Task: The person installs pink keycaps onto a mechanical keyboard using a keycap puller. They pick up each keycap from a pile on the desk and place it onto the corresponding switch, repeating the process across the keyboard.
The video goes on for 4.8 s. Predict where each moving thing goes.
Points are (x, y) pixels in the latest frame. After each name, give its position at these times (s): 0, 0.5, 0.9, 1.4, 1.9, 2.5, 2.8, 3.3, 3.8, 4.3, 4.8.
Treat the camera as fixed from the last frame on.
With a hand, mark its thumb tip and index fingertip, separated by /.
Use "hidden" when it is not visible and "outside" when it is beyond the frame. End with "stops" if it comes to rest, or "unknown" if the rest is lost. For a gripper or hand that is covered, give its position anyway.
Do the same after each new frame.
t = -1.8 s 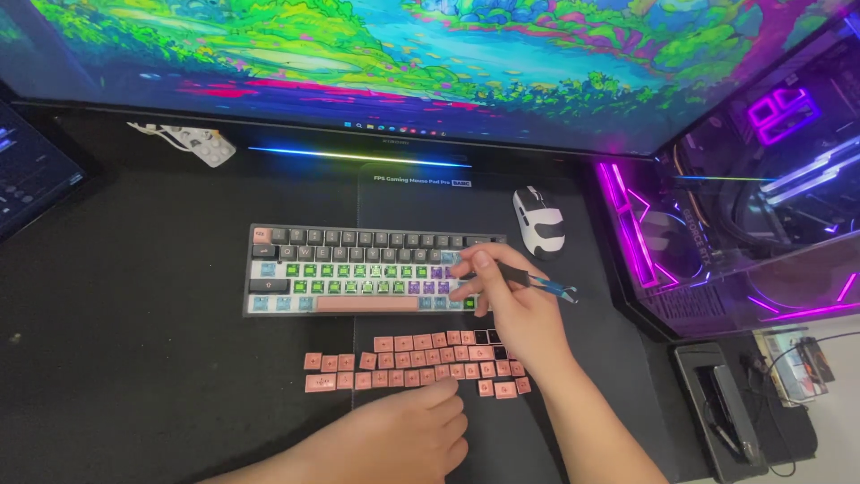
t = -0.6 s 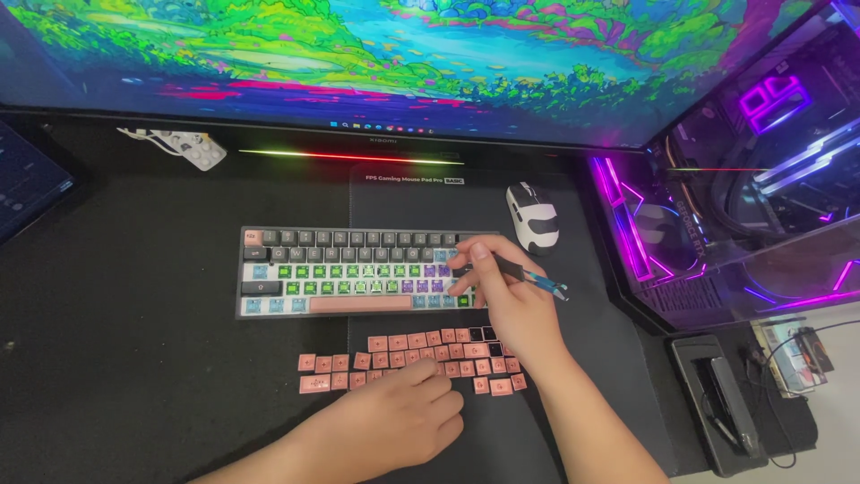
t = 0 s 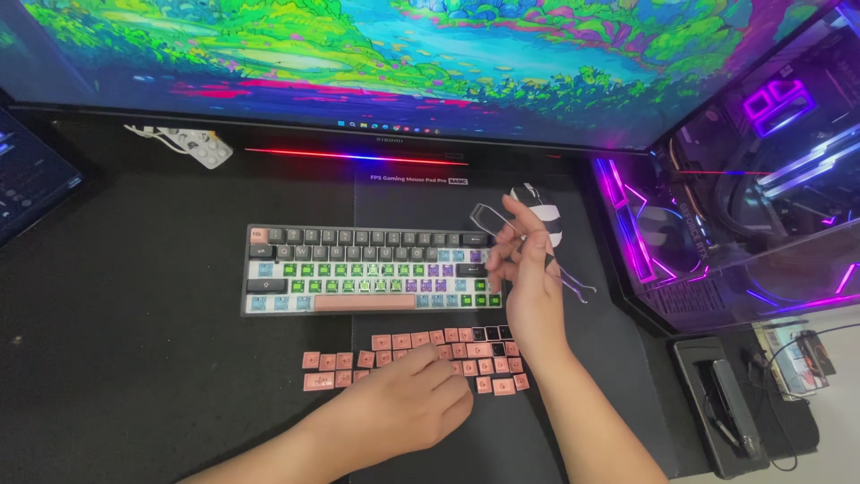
wire keycap puller with black handle: (533, 250) (519, 249) (495, 261) (452, 248) (487, 235) (488, 277) (491, 272) (482, 270) (507, 258) stops
pink and dark keycap: (430, 254) (430, 254) (430, 254) (432, 251) (433, 247) (418, 295) (425, 286) (418, 287) hidden hidden hidden
left hand: (441, 386)/(444, 398) (445, 385)/(445, 396) (433, 367)/(440, 376) (402, 291)/(399, 267) (406, 286)/(404, 253) (426, 308)/(419, 292) (425, 302)/(427, 279) (418, 304)/(429, 276) (438, 360)/(428, 360) (429, 403)/(442, 405) (431, 387)/(429, 399)
right hand: (540, 234)/(504, 202) (504, 231)/(490, 230) (475, 244)/(464, 266) (430, 242)/(437, 256) (460, 220)/(447, 242) (449, 266)/(429, 282) (442, 269)/(426, 281) (435, 273)/(416, 279) (459, 254)/(445, 255) (462, 251)/(446, 258) (481, 241)/(449, 257)

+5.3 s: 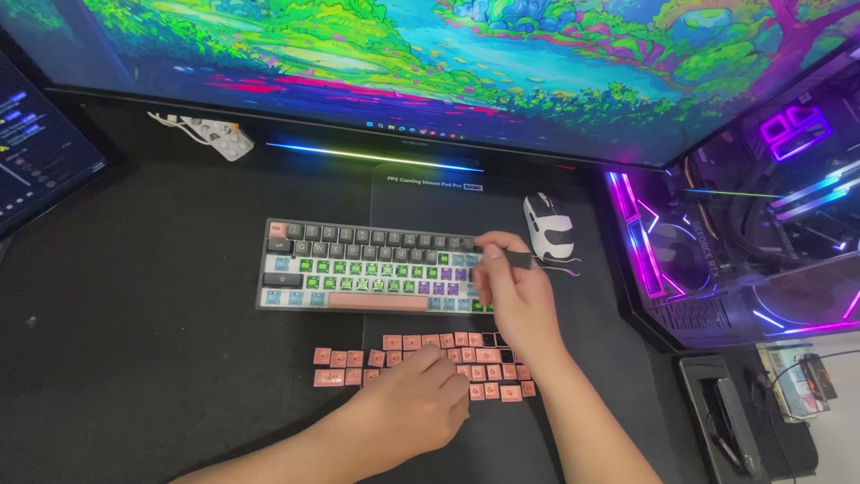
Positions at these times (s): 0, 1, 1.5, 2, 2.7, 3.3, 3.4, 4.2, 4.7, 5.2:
wire keycap puller with black handle: (519, 259) (464, 245) (482, 243) (488, 274) (519, 259) (507, 257) (504, 258) (439, 263) (455, 239) (473, 258)
pink and dark keycap: (430, 255) (430, 255) (432, 252) (424, 278) hidden hidden hidden (440, 390) stops
left hand: (454, 394)/(441, 407) (409, 275)/(413, 245) (419, 276)/(420, 243) (420, 291)/(426, 265) (424, 384)/(434, 398) (432, 388)/(421, 402) (440, 387)/(419, 403) (420, 324)/(397, 347) (392, 279)/(400, 249) (407, 283)/(407, 260)
right hand: (490, 249)/(478, 294) (442, 244)/(441, 252) (459, 240)/(446, 251) (455, 268)/(437, 265) (483, 248)/(457, 274) (474, 249)/(451, 258) (478, 250)/(450, 256) (423, 258)/(426, 264) (432, 234)/(425, 245) (437, 252)/(421, 256)

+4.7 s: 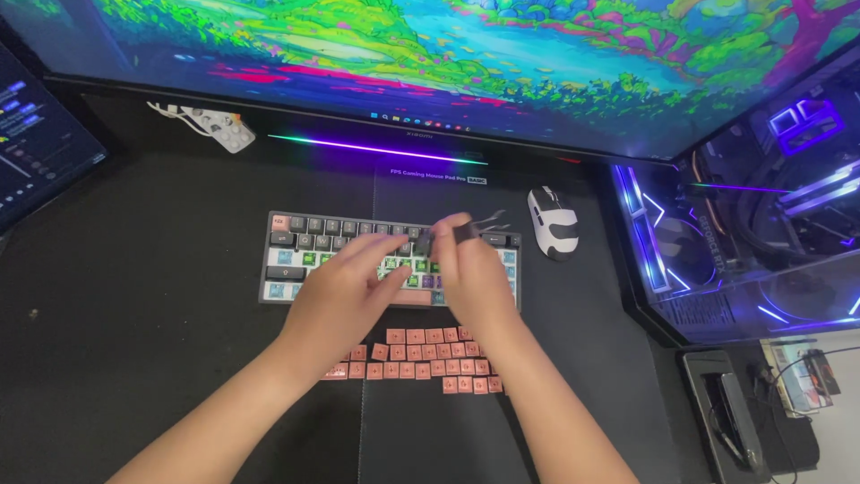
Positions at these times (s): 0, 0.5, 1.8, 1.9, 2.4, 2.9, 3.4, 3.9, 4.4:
wire keycap puller with black handle: (464, 233) (483, 252) (475, 321) (509, 295) (534, 252) (527, 246) (516, 245) (440, 250) (419, 226)
pink and dark keycap: (423, 245) (423, 263) (427, 279) (435, 284) (435, 321) (435, 354) (436, 384) stops
left hand: (401, 273)/(408, 243) (417, 278)/(416, 254) (427, 291)/(425, 277) (428, 303)/(429, 298) (412, 385)/(422, 400) (422, 377)/(411, 391) (435, 366)/(408, 356) (352, 260)/(345, 225) (354, 263)/(357, 245)
right hand: (441, 228)/(433, 239) (446, 247)/(430, 250) (436, 291)/(428, 273) (461, 281)/(437, 270) (502, 237)/(465, 253) (497, 233)/(465, 253) (486, 238)/(478, 240) (419, 247)/(420, 250) (403, 233)/(415, 227)

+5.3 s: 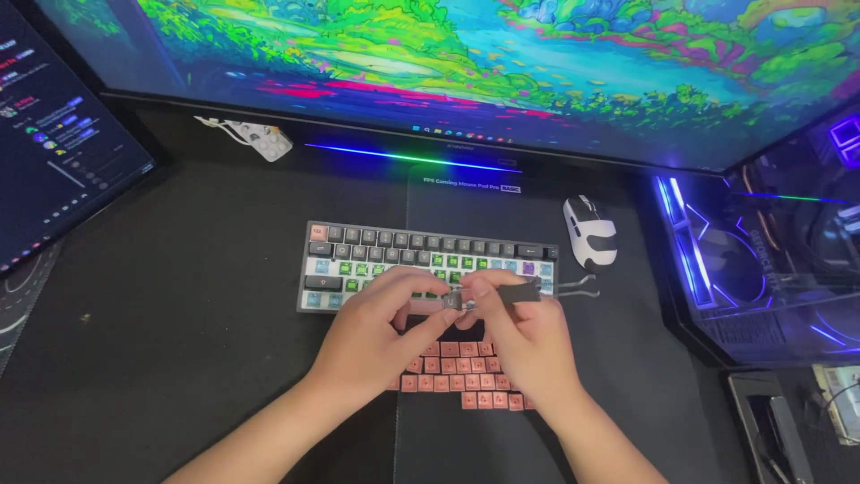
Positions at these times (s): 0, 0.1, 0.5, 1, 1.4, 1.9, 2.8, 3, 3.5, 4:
wire keycap puller with black handle: (517, 292) (516, 301) (542, 285) (547, 279) (542, 281) (535, 278) (453, 242) (465, 240) (506, 280) (518, 282)
pink and dark keycap: (453, 300) (449, 299) (452, 332) (455, 372) (457, 403) stops
pink and dark keycap: (422, 257) (422, 257) (422, 257) (422, 257) (422, 257) (422, 257) (425, 260) (424, 260) (434, 291) hidden
left hand: (447, 317)/(447, 298) (445, 316)/(452, 289) (457, 345)/(489, 312) (431, 398)/(418, 420) (434, 405)/(417, 418) (414, 367)/(414, 357) (385, 279)/(389, 258) (408, 287)/(410, 256) (437, 306)/(444, 275) (422, 309)/(447, 291)
right hand: (478, 283)/(460, 302) (473, 289)/(455, 295) (503, 271)/(479, 295) (508, 267)/(487, 314) (502, 271)/(482, 286) (517, 266)/(481, 264) (427, 248)/(431, 255) (439, 240)/(436, 254) (469, 275)/(445, 275) (476, 273)/(451, 297)

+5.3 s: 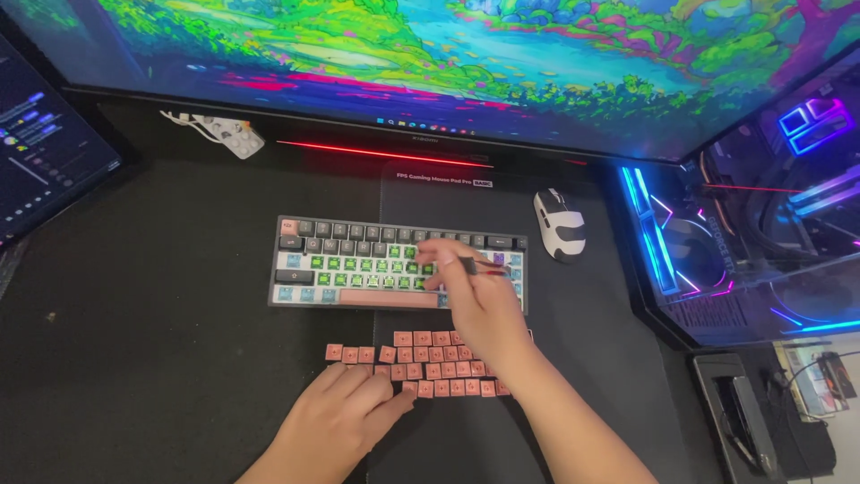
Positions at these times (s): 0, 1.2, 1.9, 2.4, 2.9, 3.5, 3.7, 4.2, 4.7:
wire keycap puller with black handle: (468, 266) (409, 239) (447, 286) (444, 281) (444, 284) (441, 279) (444, 274) (462, 259) (488, 246)
pink and dark keycap: (379, 249) (379, 249) (380, 281) (381, 295) (377, 290) (367, 287) (371, 286) (388, 318) (386, 395)
left hand: (392, 406)/(409, 395) (343, 260)/(349, 234) (367, 301)/(380, 270) (379, 310)/(382, 290) (369, 306)/(377, 273) (366, 300)/(365, 279) (369, 306)/(375, 277) (381, 333)/(389, 328) (375, 394)/(360, 416)
right hand: (446, 250)/(416, 254) (387, 238)/(386, 245) (405, 279)/(388, 271) (393, 284)/(376, 310) (399, 283)/(378, 290) (404, 275)/(377, 295) (412, 271)/(382, 289) (435, 255)/(405, 280) (458, 243)/(437, 256)

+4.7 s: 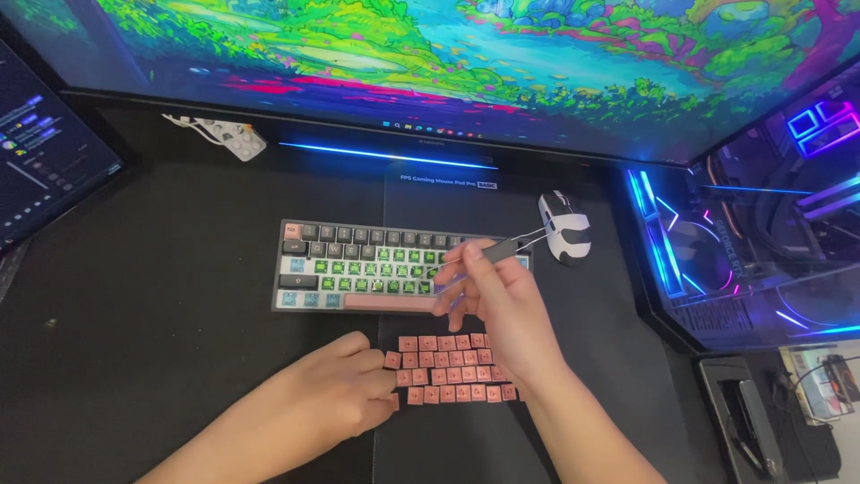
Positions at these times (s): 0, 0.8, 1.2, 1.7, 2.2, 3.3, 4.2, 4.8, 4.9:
wire keycap puller with black handle: (499, 250) (426, 255) (367, 236) (425, 234) (458, 298) (486, 289) (480, 286) (445, 272) (418, 263)
pink and dark keycap: (367, 251) (367, 251) (349, 251) (346, 271) (387, 308) hidden hidden (381, 393) (381, 393)
left hand: (384, 400)/(370, 423) (388, 420)/(376, 389) (333, 281)/(331, 254) (359, 291)/(355, 248) (388, 326)/(397, 302) (379, 408)/(370, 420) (357, 397)/(361, 411) (380, 413)/(348, 383) (341, 342)/(329, 354)
right hand: (469, 248)/(446, 260) (411, 253)/(389, 258) (359, 257)/(368, 258) (396, 237)/(384, 254) (420, 297)/(402, 295) (444, 278)/(427, 274) (455, 268)/(418, 271) (415, 264)/(405, 269) (392, 257)/(381, 258)

